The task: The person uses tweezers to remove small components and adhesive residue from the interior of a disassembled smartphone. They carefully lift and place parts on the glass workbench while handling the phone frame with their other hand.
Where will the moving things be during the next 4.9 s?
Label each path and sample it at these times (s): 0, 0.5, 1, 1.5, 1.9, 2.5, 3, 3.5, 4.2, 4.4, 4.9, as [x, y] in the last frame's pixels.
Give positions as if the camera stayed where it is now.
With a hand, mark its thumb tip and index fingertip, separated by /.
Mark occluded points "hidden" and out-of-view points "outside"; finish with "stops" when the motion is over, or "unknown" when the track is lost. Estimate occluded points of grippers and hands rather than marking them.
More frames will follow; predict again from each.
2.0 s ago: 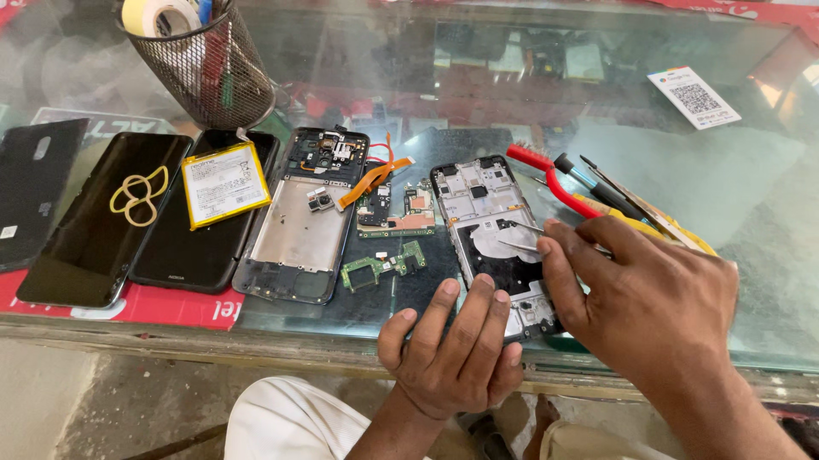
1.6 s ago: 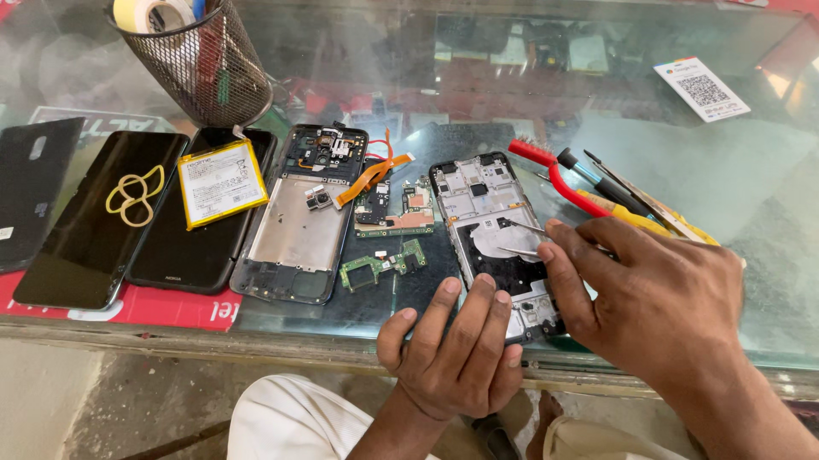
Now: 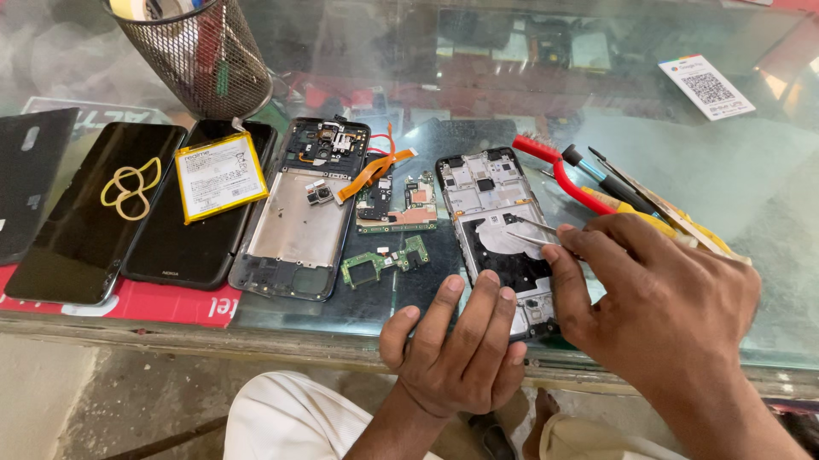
metal tweezers: [553, 238] [548, 240] [550, 231] [538, 249] [553, 236] [548, 240] [549, 235] [544, 243] stops
right hand: [561, 241]/[575, 244] [550, 246]/[562, 242] [557, 240]/[572, 229] [541, 264]/[550, 261] [576, 238]/[569, 230] [560, 241]/[563, 241] [562, 238]/[564, 236] [555, 246]/[564, 249] stops

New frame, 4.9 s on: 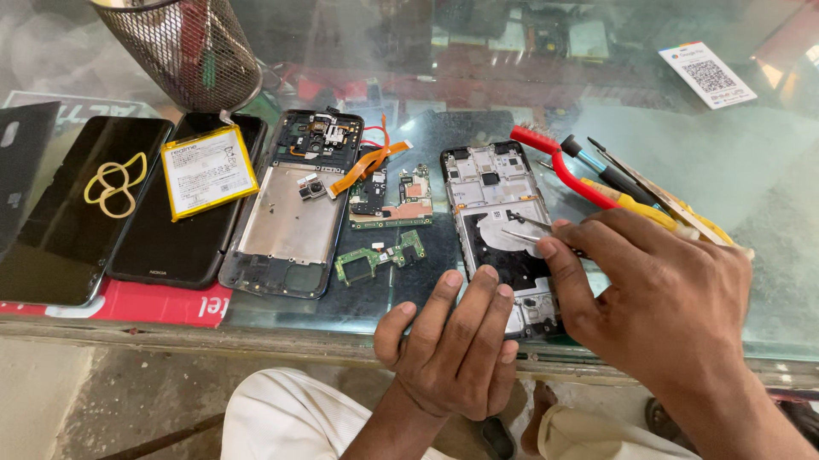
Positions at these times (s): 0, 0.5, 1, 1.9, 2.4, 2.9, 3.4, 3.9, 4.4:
right hand: [550, 235]/[567, 241] [550, 235]/[564, 236] [553, 231]/[563, 230] [557, 240]/[569, 248] [562, 234]/[581, 244] [563, 238]/[571, 239] [550, 242]/[559, 250] [570, 234]/[582, 240] [570, 234]/[585, 248]

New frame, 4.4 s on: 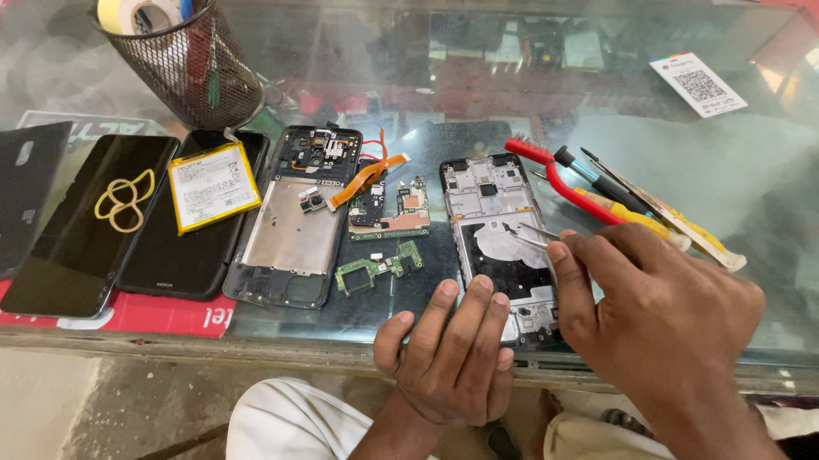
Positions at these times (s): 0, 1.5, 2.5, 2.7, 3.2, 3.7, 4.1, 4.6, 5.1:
metal tweezers: [554, 243] [551, 235] [575, 219] [558, 221] [555, 217] [551, 204] [545, 205] [529, 203] [554, 178]
silver phone frame with black adhesive patch: [499, 248] [504, 230] [507, 238] [509, 238] [505, 234] [503, 223] [494, 217] [489, 220] [490, 235]
left hand: [502, 350]/[496, 293] [514, 323]/[508, 271] [508, 337]/[505, 281] [513, 342]/[506, 284] [508, 331]/[502, 276] [506, 302]/[498, 259] [498, 292]/[489, 250] [491, 297]/[481, 255] [503, 358]/[494, 304]
right hand: [567, 241]/[582, 255] [560, 255]/[565, 239] [587, 230]/[576, 208] [572, 224]/[553, 209] [577, 219]/[564, 209] [565, 200]/[564, 193] [527, 217]/[551, 194] [530, 207]/[535, 197] [556, 190]/[553, 171]

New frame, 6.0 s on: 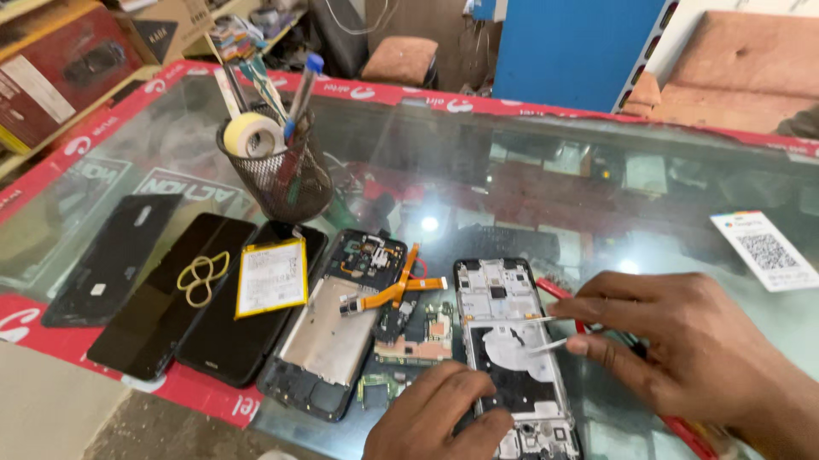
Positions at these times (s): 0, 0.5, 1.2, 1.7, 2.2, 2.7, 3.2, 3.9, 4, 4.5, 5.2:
metal tweezers: [573, 330] [574, 325] [585, 338] [577, 329] [574, 321] [571, 327] [562, 329] [548, 333] [550, 333] [559, 329] [566, 312]
silver phone frame with black adhesive patch: [513, 354] [513, 354] [538, 370] [539, 366] [536, 345] [531, 351] [524, 357] [509, 356] [510, 356] [513, 350] [505, 322]
left hand: [496, 443]/[495, 419] [491, 318]/[484, 290] [488, 301]/[510, 258] [494, 297]/[512, 259] [487, 283]/[514, 238] [483, 288]/[507, 243] [481, 296]/[507, 252] [475, 304]/[498, 260] [473, 304]/[496, 259] [472, 293]/[497, 253] [466, 270]/[487, 234]
right hand: [580, 346]/[562, 317] [581, 339]/[559, 304] [600, 363]/[568, 323] [598, 349]/[574, 322] [592, 339]/[570, 310] [575, 339]/[566, 313] [575, 352]/[561, 321] [555, 344]/[546, 321] [553, 349]/[542, 320] [563, 349]/[547, 314] [572, 331]/[564, 300]

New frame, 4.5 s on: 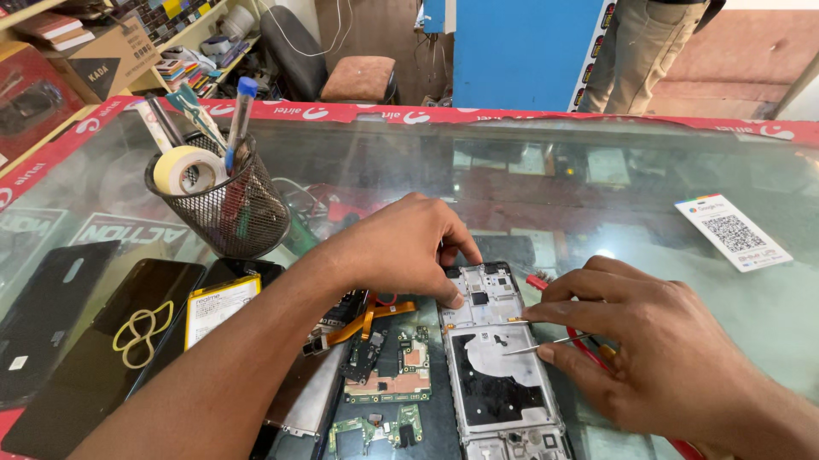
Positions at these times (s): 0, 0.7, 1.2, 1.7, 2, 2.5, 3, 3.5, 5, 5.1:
metal tweezers: [543, 333] [548, 315] [543, 326] [537, 309] [535, 307] [547, 307] [541, 307] [548, 310] stops
silver phone frame with black adhesive patch: [500, 362] [489, 333] [500, 347] [508, 333] [510, 335] stops
left hand: [450, 308]/[471, 262] [442, 284]/[459, 245] [453, 294]/[466, 253] [459, 280]/[471, 244] [459, 279]/[471, 245] [460, 281]/[472, 248] [459, 281]/[472, 250] [460, 281]/[473, 251] [456, 271]/[463, 259] [456, 271]/[463, 261]
right hand: [550, 354]/[529, 320] [556, 334]/[544, 303] [568, 336]/[537, 312] [566, 313]/[540, 302] [567, 316]/[543, 298] [574, 317]/[549, 300] [570, 311]/[546, 303] [575, 319]/[548, 301] [568, 322]/[542, 303] [561, 319]/[541, 298]

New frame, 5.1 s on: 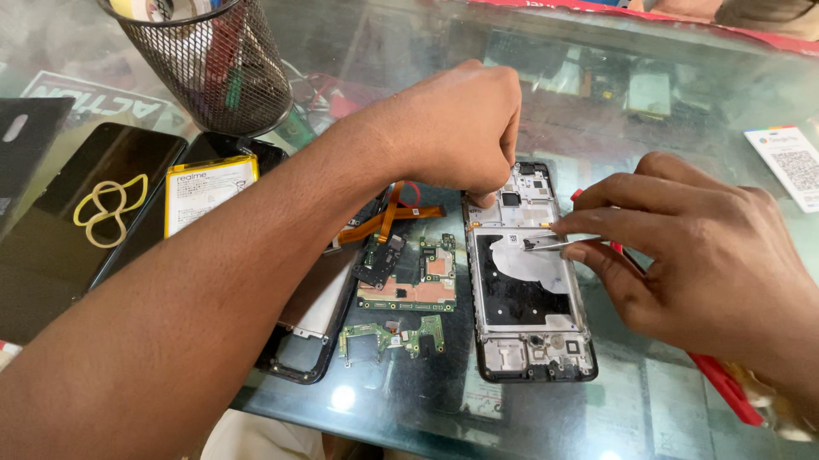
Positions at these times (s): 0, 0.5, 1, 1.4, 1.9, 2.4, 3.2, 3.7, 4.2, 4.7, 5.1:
metal tweezers: [567, 240] [563, 239] [569, 257] [568, 242] [564, 243] [562, 241] [565, 244] [568, 248] [577, 242] [565, 246] [562, 244]
right hand: [580, 250]/[562, 226] [585, 250]/[566, 232] [598, 263]/[575, 248] [588, 254]/[562, 231] [595, 248]/[578, 235] [593, 253]/[572, 241] [601, 252]/[576, 236] [603, 259]/[576, 239] [590, 255]/[567, 223] [591, 257]/[572, 240] [586, 256]/[567, 242]

